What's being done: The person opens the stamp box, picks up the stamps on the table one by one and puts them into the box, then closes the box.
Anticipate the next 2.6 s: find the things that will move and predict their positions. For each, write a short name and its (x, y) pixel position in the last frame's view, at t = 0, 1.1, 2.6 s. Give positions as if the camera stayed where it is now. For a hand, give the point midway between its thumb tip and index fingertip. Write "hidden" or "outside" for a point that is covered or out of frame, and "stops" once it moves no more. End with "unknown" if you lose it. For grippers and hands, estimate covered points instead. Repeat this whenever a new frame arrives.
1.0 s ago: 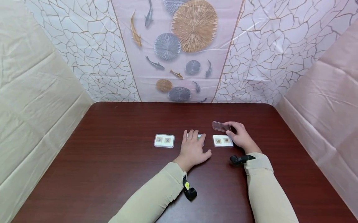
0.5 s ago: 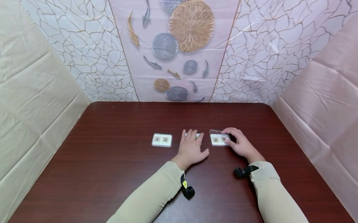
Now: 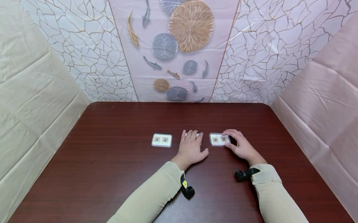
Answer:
left hand: (208, 140) (217, 147) (208, 142)

